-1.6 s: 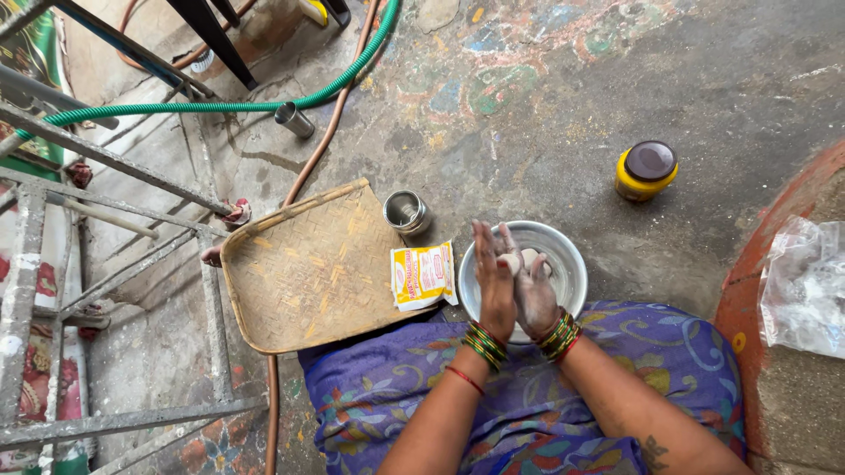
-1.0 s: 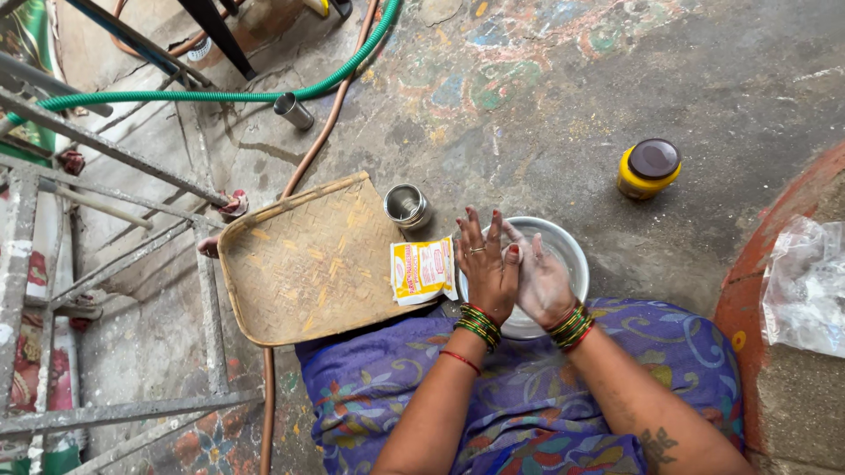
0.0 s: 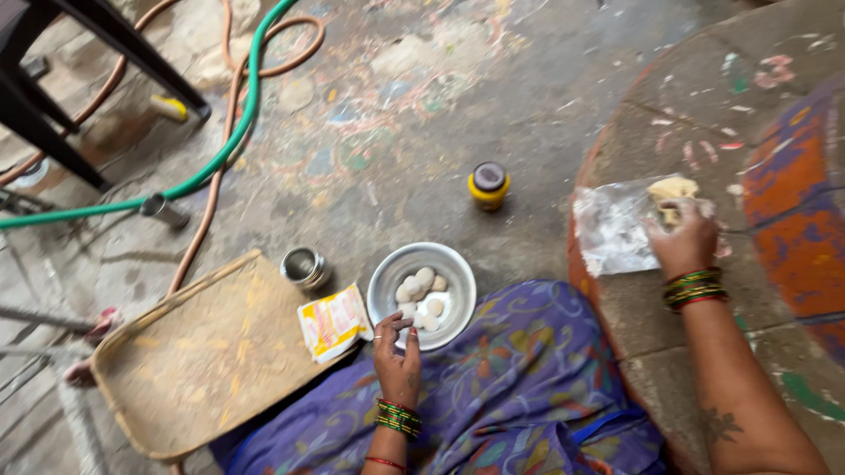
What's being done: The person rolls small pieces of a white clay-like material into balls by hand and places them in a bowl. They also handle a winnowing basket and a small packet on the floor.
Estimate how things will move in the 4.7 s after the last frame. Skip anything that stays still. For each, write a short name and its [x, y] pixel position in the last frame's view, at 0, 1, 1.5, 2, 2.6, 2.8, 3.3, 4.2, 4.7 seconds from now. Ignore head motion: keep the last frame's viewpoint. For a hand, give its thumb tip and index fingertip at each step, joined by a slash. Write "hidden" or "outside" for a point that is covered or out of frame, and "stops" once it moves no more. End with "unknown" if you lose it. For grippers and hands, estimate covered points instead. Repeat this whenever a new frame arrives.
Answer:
large beige dough lump: [673, 193] [704, 204] [690, 215] [689, 213] [689, 211] [688, 214] [681, 212] [691, 212] [697, 212]
left hand: [412, 333]/[411, 324] [706, 235]/[713, 222] [712, 243]/[713, 240] [715, 235]/[714, 238] [719, 235]/[708, 224] [721, 244]/[702, 230] [710, 237]/[702, 243] [692, 229]/[691, 225] [714, 238]/[707, 238]
right hand: [644, 214]/[655, 206] [692, 244]/[702, 241] [681, 235]/[686, 235] [678, 230]/[681, 230] [714, 245]/[711, 247] unknown

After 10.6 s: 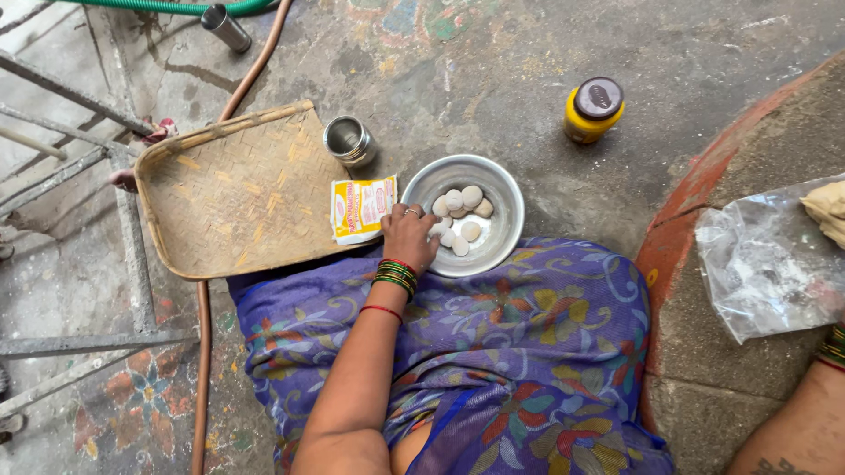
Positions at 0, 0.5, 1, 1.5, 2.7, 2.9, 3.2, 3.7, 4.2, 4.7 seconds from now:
small pale dough ball: hidden [842, 270] [664, 250] [450, 310] [469, 314] [464, 303] [495, 294] [458, 263] [488, 266] [547, 278]
large beige dough lump: [828, 211] [828, 211] [828, 211] [828, 211] [828, 211] [828, 211] [828, 211] [828, 211] [824, 178] [837, 182]
left hand: [437, 238]/[438, 222] [452, 242]/[452, 225] [493, 294]/[495, 278] [431, 309]/[457, 286] [447, 308]/[464, 299] [477, 317]/[479, 300] [494, 311]/[498, 303] [473, 278]/[469, 258] [498, 282]/[501, 249] [511, 293]/[536, 246]

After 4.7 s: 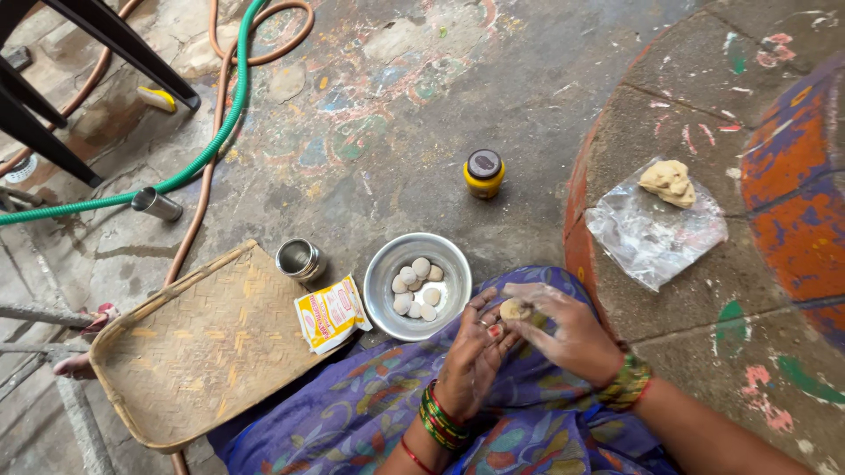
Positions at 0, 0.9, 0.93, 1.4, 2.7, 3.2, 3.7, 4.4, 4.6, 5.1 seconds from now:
small pale dough ball: [515, 310] [691, 212] [689, 210] hidden hidden hidden [640, 230] [650, 232] stops
left hand: [493, 330]/[496, 288] [312, 390]/[322, 359] [308, 393]/[318, 362] [309, 391]/[326, 357] stops
right hand: [521, 327]/[516, 289] [708, 191]/[702, 191] [701, 195]/[695, 192] [668, 235]/[659, 222] [642, 242]/[631, 226] [627, 234]/[629, 226] [651, 232]/[655, 217] [663, 225]/[662, 216] [668, 223]/[663, 205] [660, 229]/[660, 215]

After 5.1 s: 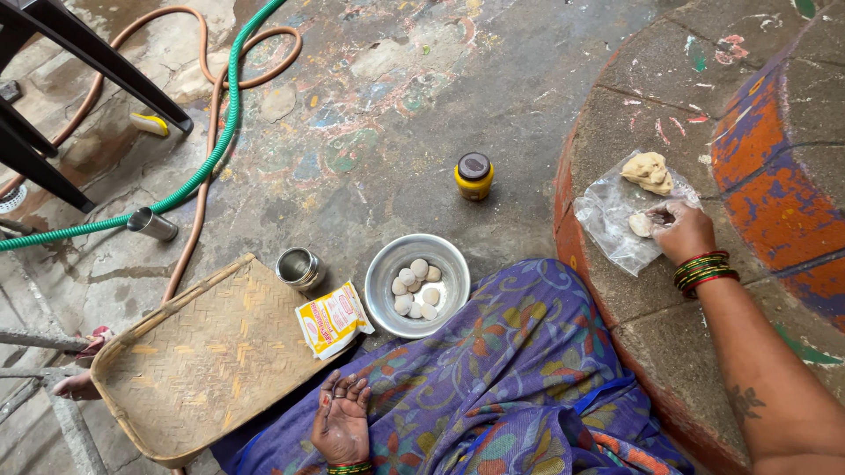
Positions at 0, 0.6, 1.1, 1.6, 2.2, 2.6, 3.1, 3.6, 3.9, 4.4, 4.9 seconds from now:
small pale dough ball: [643, 223] [639, 195] [443, 251] [420, 275] [409, 284] [402, 288] [416, 289] [421, 289] stops
left hand: [323, 400]/[337, 372] [331, 392]/[343, 368] [393, 356]/[396, 347] [394, 314]/[397, 310] [394, 275]/[386, 270] [392, 287]/[385, 281] [392, 282]/[384, 278] [367, 291]/[373, 296] [373, 291]/[372, 290] [425, 262]/[390, 240] [429, 269]/[402, 244]
right hand: [654, 226]/[652, 212] [636, 200]/[637, 195] [446, 231]/[439, 237] [415, 280]/[408, 268] [410, 274]/[410, 278] [406, 269]/[401, 279] [415, 258]/[417, 279] [415, 264]/[420, 283] [415, 282]/[404, 280] [425, 259]/[394, 266] [442, 254]/[398, 261]

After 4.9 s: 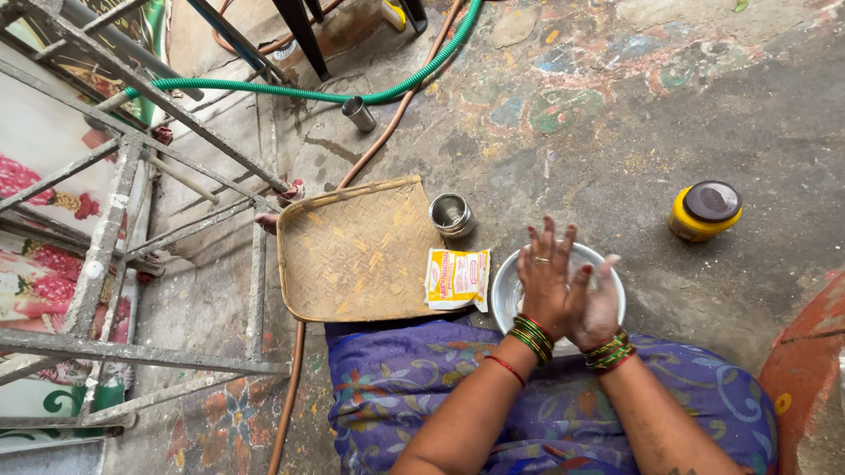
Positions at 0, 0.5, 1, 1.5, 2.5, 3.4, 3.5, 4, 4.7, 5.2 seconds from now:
left hand: [591, 270]/[573, 228] [571, 264]/[559, 222] [565, 266]/[559, 224] [574, 284]/[576, 246] [586, 292]/[586, 252] [587, 282]/[585, 241] [603, 303]/[606, 263] [596, 307]/[595, 269] [446, 285]/[433, 290] [455, 258]/[452, 266]
right hand: [616, 259]/[559, 240] [637, 252]/[562, 230] [648, 246]/[571, 224] [643, 249]/[567, 225] [632, 249]/[566, 231] [644, 247]/[564, 232] [629, 252]/[554, 240] [616, 256]/[556, 253] [622, 262]/[607, 270] [578, 287]/[575, 285]

